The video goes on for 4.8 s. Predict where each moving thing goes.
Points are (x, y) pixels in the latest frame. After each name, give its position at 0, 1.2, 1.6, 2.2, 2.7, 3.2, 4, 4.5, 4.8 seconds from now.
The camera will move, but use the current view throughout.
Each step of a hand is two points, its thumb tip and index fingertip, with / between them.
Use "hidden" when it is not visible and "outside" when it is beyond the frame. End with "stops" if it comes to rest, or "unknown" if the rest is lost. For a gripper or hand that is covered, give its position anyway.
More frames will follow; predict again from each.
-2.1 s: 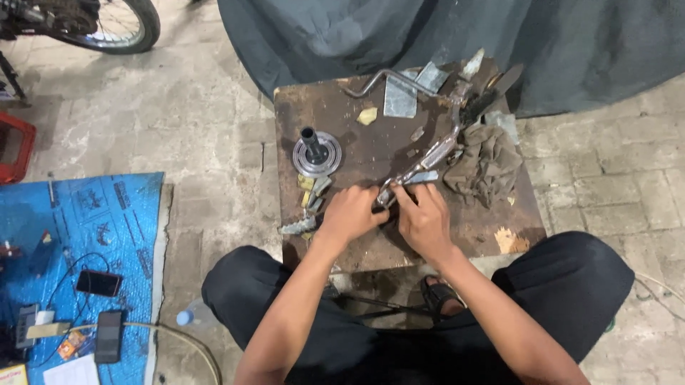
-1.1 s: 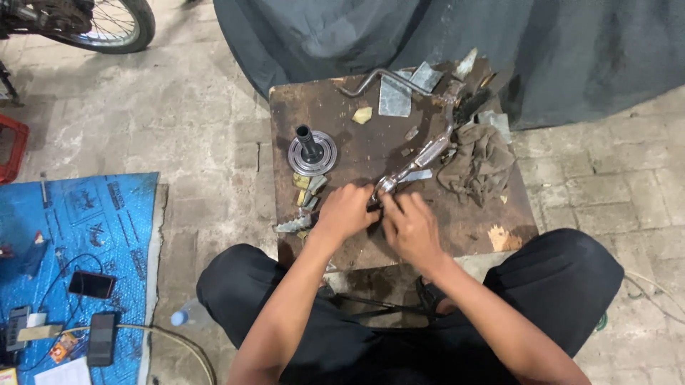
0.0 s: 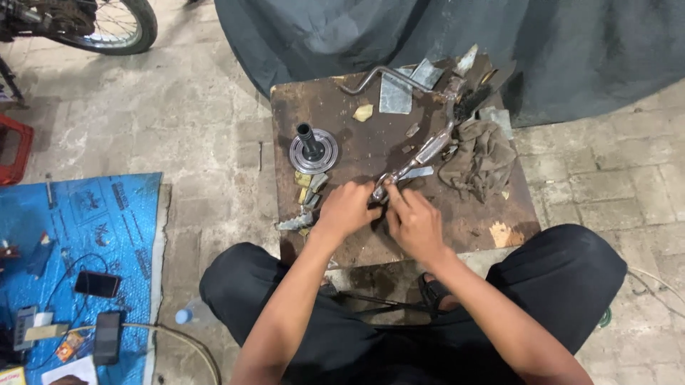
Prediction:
right hand: (393, 206)/(386, 187) (397, 203)/(388, 185) (395, 202)/(385, 187) (387, 186)/(385, 185) (388, 183)/(388, 184) (384, 191)/(385, 190) (383, 192)/(381, 193) (388, 184)/(387, 185) (390, 182)/(389, 184)

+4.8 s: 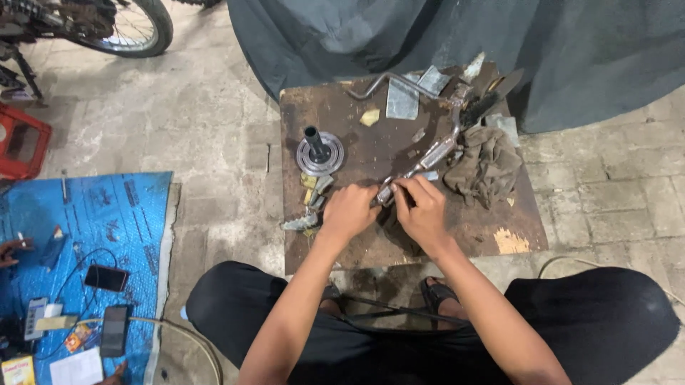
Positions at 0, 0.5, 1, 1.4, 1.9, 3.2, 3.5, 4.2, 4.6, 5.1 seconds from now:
right hand: (394, 183)/(393, 185) (393, 185)/(391, 186) (393, 183)/(393, 186) (394, 184)/(392, 187) (386, 192)/(387, 193) (402, 203)/(393, 187) (397, 208)/(387, 192) (397, 204)/(390, 185) (393, 212)/(387, 192) (388, 214)/(383, 195)

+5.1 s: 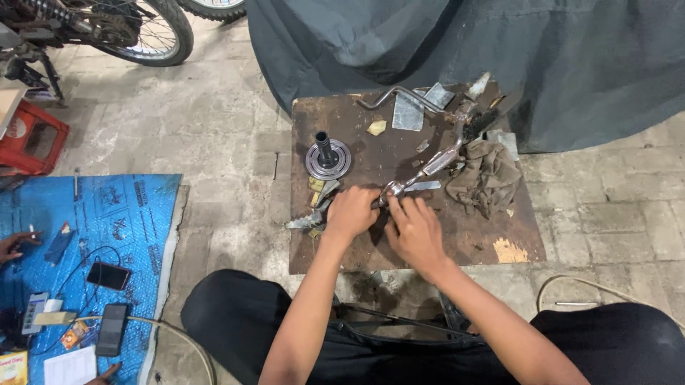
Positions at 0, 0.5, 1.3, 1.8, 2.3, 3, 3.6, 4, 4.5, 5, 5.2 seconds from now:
right hand: (392, 220)/(388, 200) (397, 196)/(395, 195) (398, 189)/(397, 190) (394, 190)/(393, 191) (393, 190)/(391, 191) (393, 189)/(392, 191) (390, 194)/(387, 194) stops

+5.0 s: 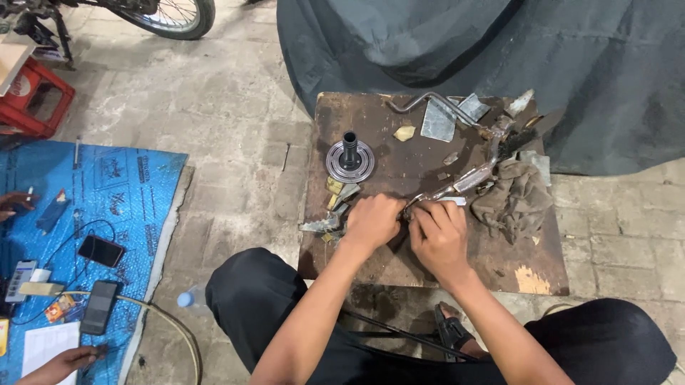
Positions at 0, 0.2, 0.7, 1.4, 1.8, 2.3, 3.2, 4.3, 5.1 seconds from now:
right hand: (418, 213)/(414, 214) (419, 209)/(417, 210) (421, 208)/(420, 207) (424, 210)/(419, 207) (422, 210)/(418, 208) (425, 208)/(422, 207) (423, 213)/(419, 210) (413, 233)/(421, 210) (401, 252)/(420, 215)

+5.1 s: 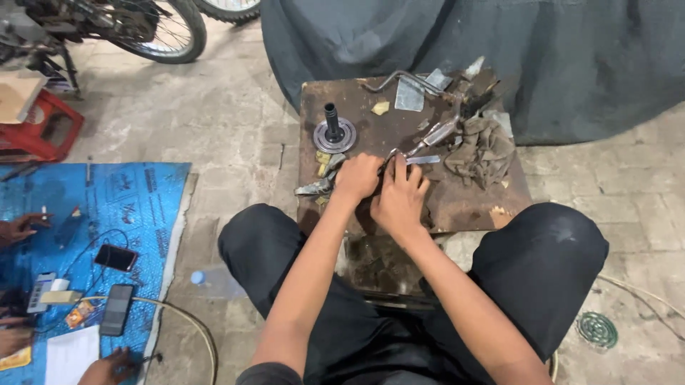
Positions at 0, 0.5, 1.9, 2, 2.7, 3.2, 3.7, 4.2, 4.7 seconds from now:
right hand: (382, 201)/(394, 165) (383, 196)/(397, 162) (400, 188)/(397, 163) (407, 179)/(399, 163) (397, 157)/(398, 158) (398, 164)/(396, 163) (392, 165)/(390, 166) (398, 153)/(397, 156) (394, 151)/(393, 154)

